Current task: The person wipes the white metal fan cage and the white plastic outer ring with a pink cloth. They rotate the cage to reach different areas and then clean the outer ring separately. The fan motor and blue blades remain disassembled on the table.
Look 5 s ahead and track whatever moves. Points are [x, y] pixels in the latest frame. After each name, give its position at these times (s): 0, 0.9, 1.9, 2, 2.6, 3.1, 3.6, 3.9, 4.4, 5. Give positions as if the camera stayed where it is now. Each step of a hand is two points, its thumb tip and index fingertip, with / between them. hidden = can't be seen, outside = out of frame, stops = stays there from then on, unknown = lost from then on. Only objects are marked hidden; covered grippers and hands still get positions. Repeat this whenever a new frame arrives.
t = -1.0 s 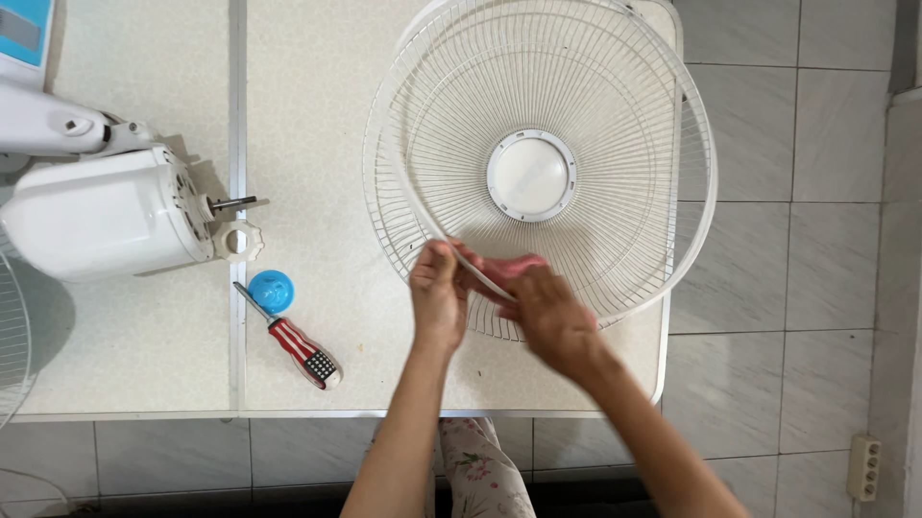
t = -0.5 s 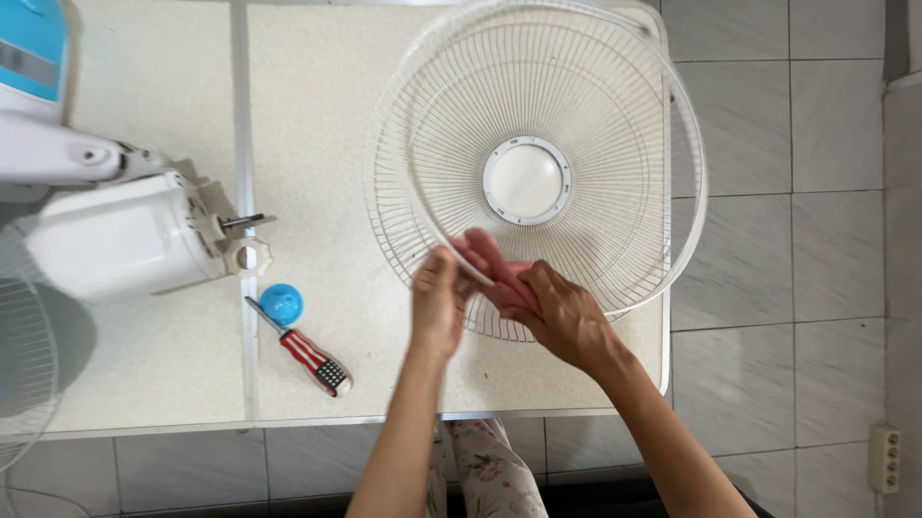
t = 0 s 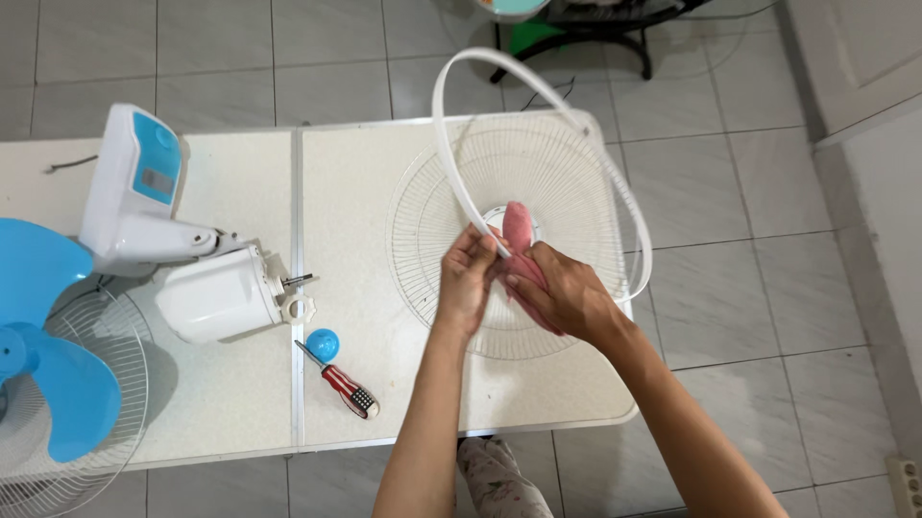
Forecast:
white plastic fan ring: [540, 176] [507, 183] [508, 162] [499, 154] [544, 142] [522, 129] [486, 121] [568, 92] [531, 157] [572, 159]
pink cloth: [524, 262] [509, 298] [496, 279] [495, 276] [528, 270] [557, 255] [525, 245] [512, 224] [520, 238] [500, 220]
left hand: [491, 235]/[498, 234] [436, 217]/[446, 211] [438, 188]/[446, 192] [439, 187]/[448, 194] [408, 173]/[425, 183] [405, 161]/[419, 172] [416, 153]/[434, 161] [435, 174]/[453, 162] [472, 198]/[472, 188] [455, 188]/[474, 187]
right hand: [513, 280]/[533, 268] [505, 313]/[528, 290] [487, 279]/[522, 269] [490, 283]/[524, 272] [528, 287]/[552, 263] [556, 272]/[575, 246] [530, 256]/[553, 229] [525, 248]/[542, 227] [530, 226]/[535, 208] [491, 244]/[521, 231]

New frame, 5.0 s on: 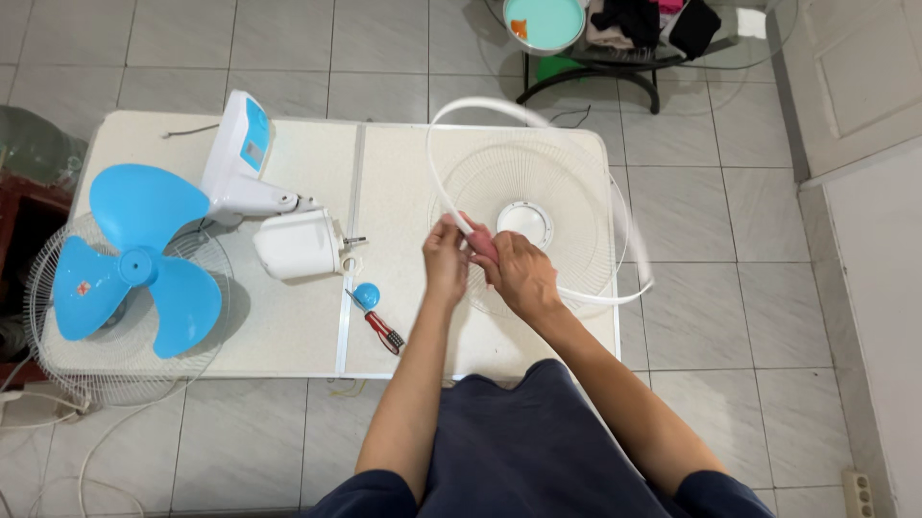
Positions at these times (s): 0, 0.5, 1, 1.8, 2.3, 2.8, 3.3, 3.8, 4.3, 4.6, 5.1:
white plastic fan ring: [539, 200] [542, 189] [491, 139] [505, 146] [491, 168] [507, 189] [498, 196] [491, 195] [483, 192] [504, 210] [477, 202]
pink cloth: [481, 242] [496, 269] [489, 263] [506, 279] [507, 280] [492, 257] [491, 292] [512, 294] [509, 285] [513, 296] [510, 284]
left hand: [450, 220]/[465, 221] [456, 225]/[461, 230] [421, 206]/[430, 213] [422, 212]/[433, 216] [420, 202]/[432, 206] [459, 218]/[473, 222] [446, 231]/[457, 230] [431, 222]/[443, 221] [426, 215]/[438, 214] [447, 231]/[460, 229] [419, 218]/[432, 216]
right hand: [474, 260]/[498, 251] [497, 277]/[511, 268] [501, 279]/[515, 257] [511, 271]/[520, 260] [521, 269]/[527, 256] [492, 254]/[505, 249] [493, 264]/[500, 264] [526, 280]/[533, 275] stops

